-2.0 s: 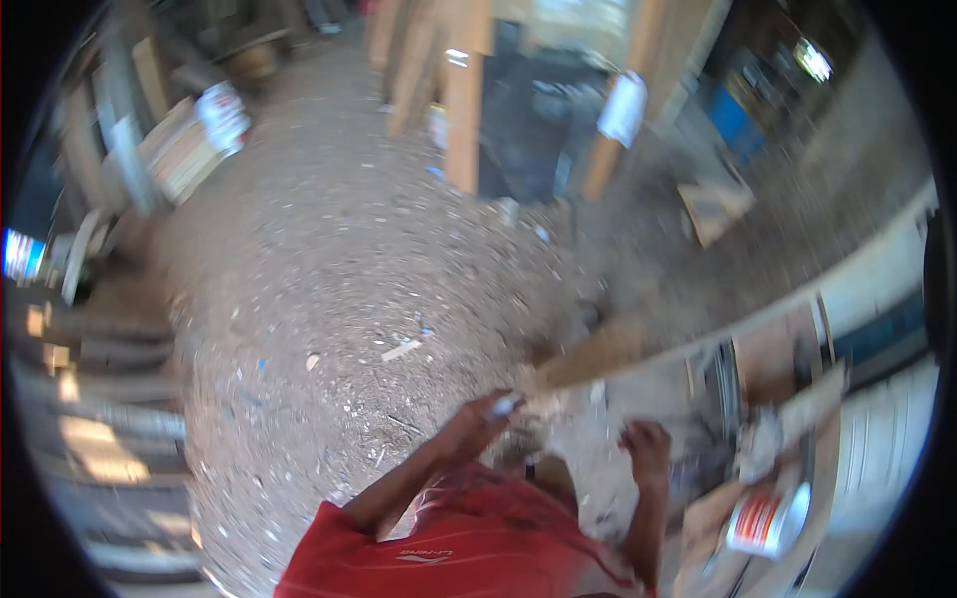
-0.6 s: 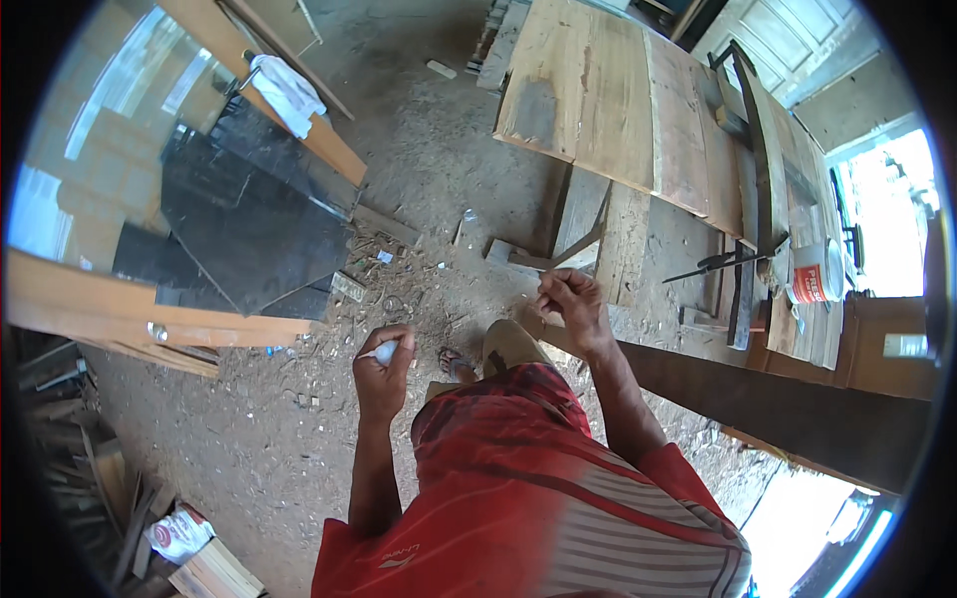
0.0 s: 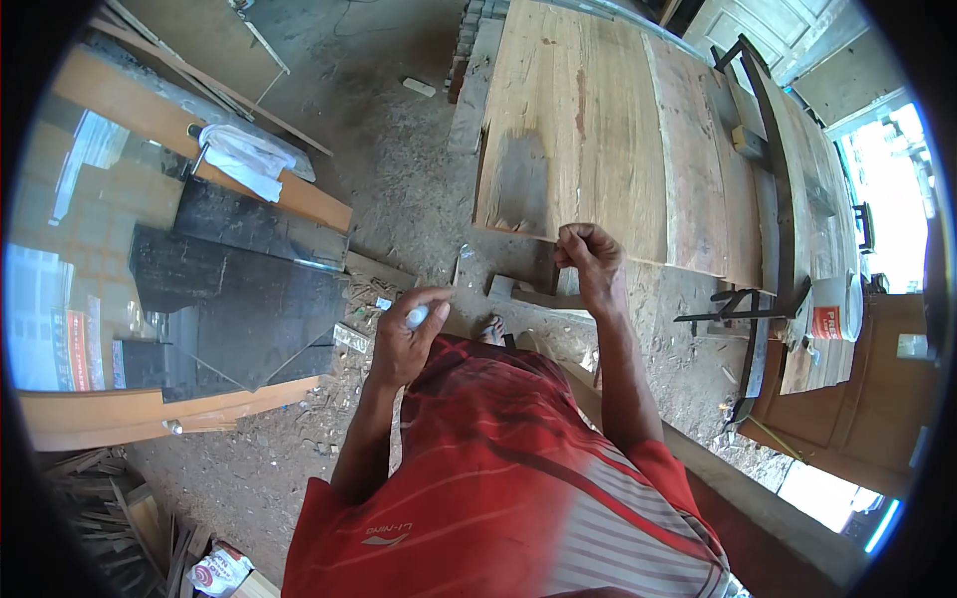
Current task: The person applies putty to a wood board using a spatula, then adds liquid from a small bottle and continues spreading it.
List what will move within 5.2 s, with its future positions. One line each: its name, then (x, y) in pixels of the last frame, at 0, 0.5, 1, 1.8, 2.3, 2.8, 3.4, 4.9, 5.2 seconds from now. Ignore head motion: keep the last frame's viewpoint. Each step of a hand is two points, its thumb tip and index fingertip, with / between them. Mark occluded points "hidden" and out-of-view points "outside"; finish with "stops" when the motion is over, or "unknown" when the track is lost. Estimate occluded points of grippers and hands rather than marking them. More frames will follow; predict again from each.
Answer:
small white squeeze bottle with nozzle: (416, 315) (475, 203) (476, 200) (470, 182) (491, 185) (482, 179) (454, 203) (550, 200) (550, 191)
left hand: (445, 309)/(446, 298) (495, 201)/(503, 181) (491, 199)/(501, 181) (494, 183)/(498, 170) (515, 185)/(517, 177) (508, 178)/(509, 172) (478, 197)/(481, 196) (565, 205)/(569, 188) (562, 201)/(563, 178)
right hand: (566, 232)/(562, 235) (559, 167)/(557, 168) (554, 168)/(553, 166) (580, 220)/(579, 218) (569, 247)/(568, 242) (568, 250)/(565, 244) (541, 282)/(542, 276) (581, 253)/(582, 245) (584, 276)/(585, 270)

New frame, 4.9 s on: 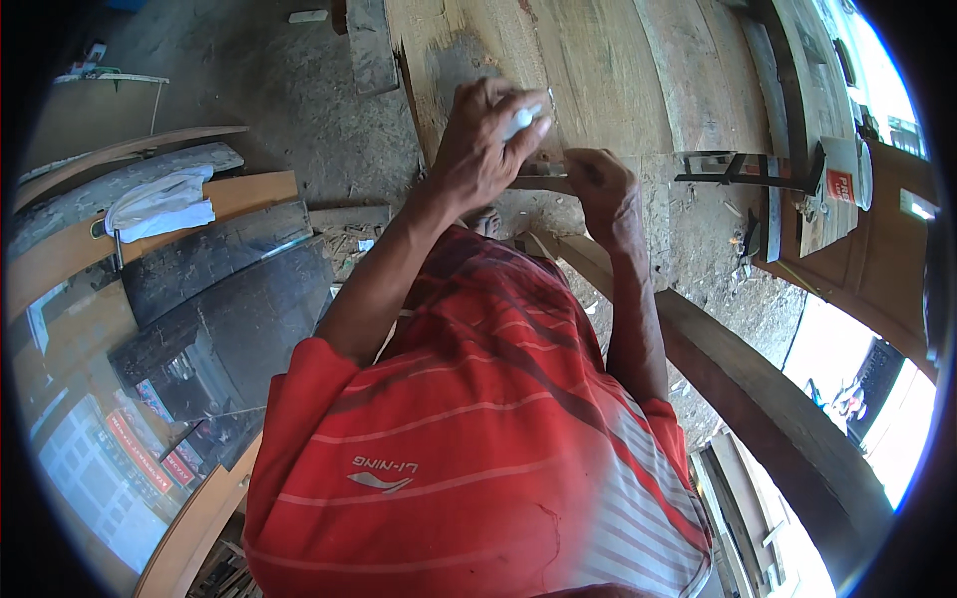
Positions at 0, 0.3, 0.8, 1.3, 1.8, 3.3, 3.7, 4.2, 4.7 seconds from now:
small white squeeze bottle with nozzle: (519, 120) (512, 102) stops
left hand: (541, 122)/(539, 98) (532, 111)/(524, 81) (509, 165)/(488, 120) (506, 154)/(536, 160) (505, 154)/(530, 160) (506, 155)/(531, 157) stops
right hand: (572, 167)/(570, 156) (582, 192)/(580, 182) (591, 198)/(588, 187) (579, 187)/(576, 178) (547, 161)/(543, 149) (554, 189)/(550, 146) (552, 192)/(547, 148) (558, 197)/(553, 148) (551, 193)/(547, 144)

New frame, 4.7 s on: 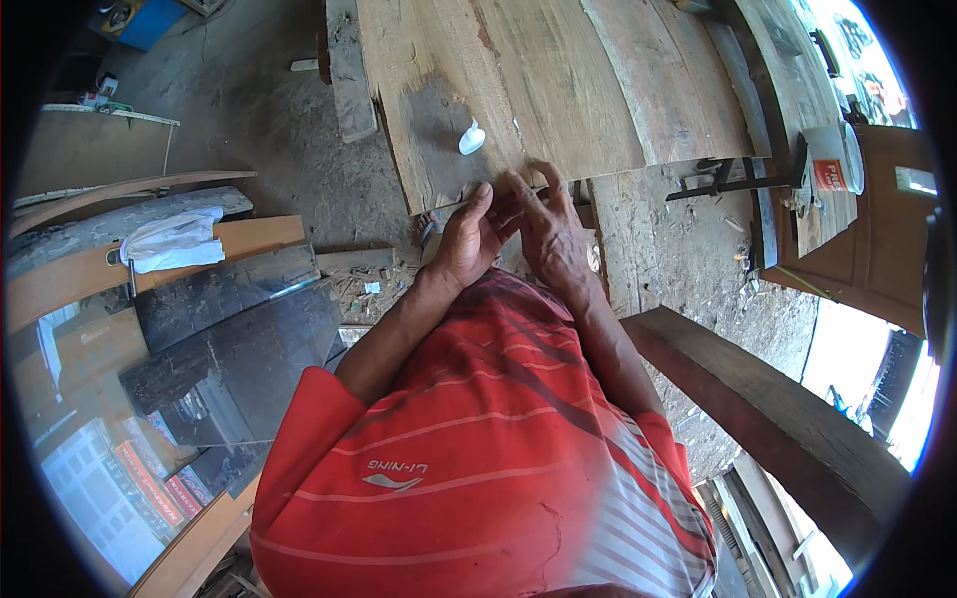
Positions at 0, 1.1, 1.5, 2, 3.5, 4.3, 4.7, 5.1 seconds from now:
left hand: (481, 186)/(507, 182) (481, 188)/(508, 185) (481, 187)/(507, 182) (481, 187)/(508, 187) (481, 187)/(505, 187) (475, 196)/(497, 200) stops
right hand: (528, 220)/(517, 172) (533, 220)/(525, 176) (530, 217)/(518, 174) (533, 226)/(524, 179) (531, 224)/(518, 178) (561, 232)/(568, 227) (514, 167)/(517, 134) (480, 154)/(482, 124)

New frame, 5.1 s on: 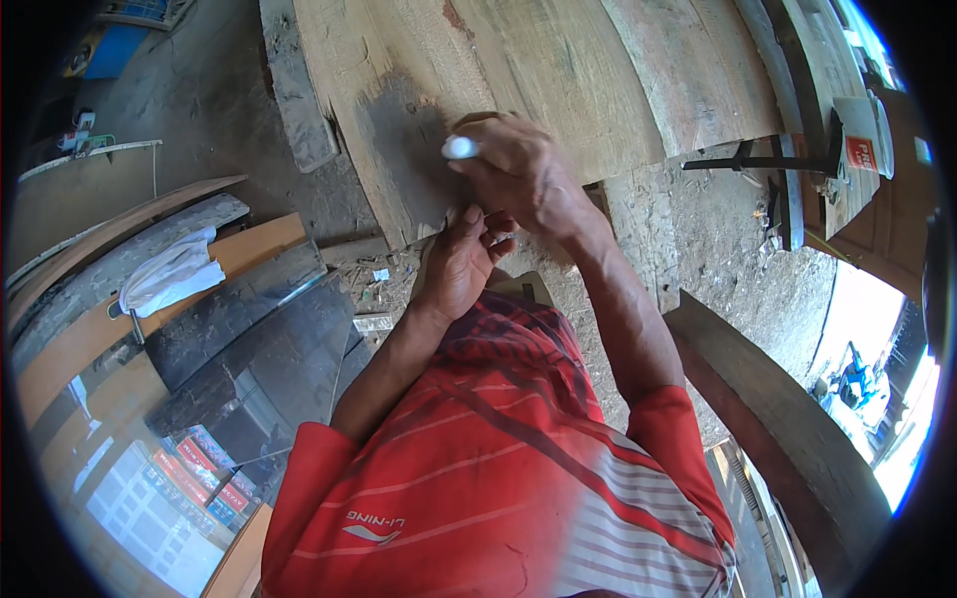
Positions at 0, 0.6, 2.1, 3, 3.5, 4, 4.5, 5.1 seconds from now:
small white squeeze bottle with nozzle: (461, 148) (607, 216) (576, 256) (575, 255) (574, 255) (575, 254) (576, 254) (584, 202)
right hand: (463, 167)/(461, 128) (598, 232)/(598, 213) (570, 262)/(581, 251) (569, 260)/(579, 249) (568, 260)/(579, 249) (568, 258)/(577, 248) (569, 259)/(579, 250) (582, 211)/(582, 191)

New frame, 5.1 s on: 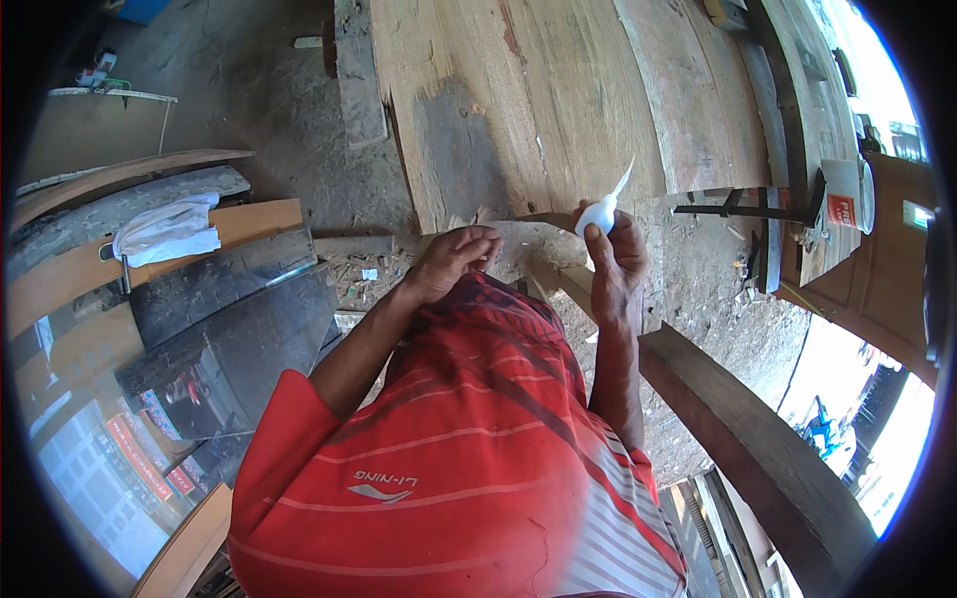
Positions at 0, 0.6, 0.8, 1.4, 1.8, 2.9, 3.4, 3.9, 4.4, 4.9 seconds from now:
small white squeeze bottle with nozzle: (597, 218) (589, 140) (593, 144) (582, 133) stops
left hand: (480, 236)/(493, 236) (424, 145)/(466, 143) (428, 134)/(470, 136) (423, 127)/(475, 139) (426, 128)/(477, 143) (372, 123)/(386, 123) (373, 115)/(389, 122) stops
right hand: (592, 227)/(593, 211) (578, 152)/(595, 150) (579, 156)/(597, 160) (484, 165)/(503, 130) (474, 157)/(490, 115) (466, 162)/(491, 115) (460, 164)/(489, 116) (458, 166)/(487, 117) (457, 173)/(487, 118) (461, 171)/(495, 113)

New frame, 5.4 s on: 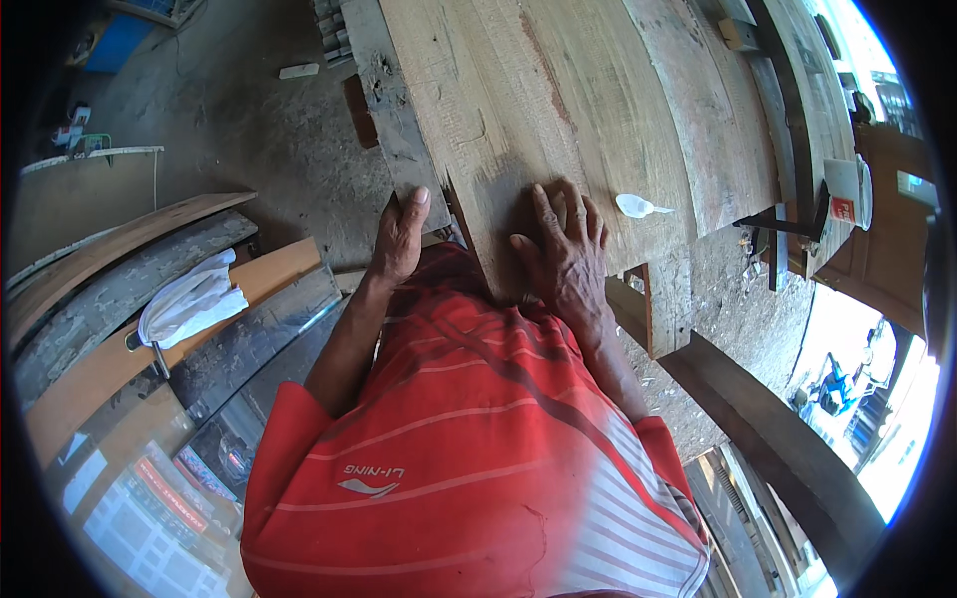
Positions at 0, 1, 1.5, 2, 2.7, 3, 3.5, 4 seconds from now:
right hand: (518, 243)/(539, 190) (518, 230)/(546, 177) (520, 234)/(552, 180) (511, 240)/(542, 188) (510, 242)/(546, 191) (504, 245)/(536, 191) (512, 237)/(550, 186) (619, 237)/(635, 238)

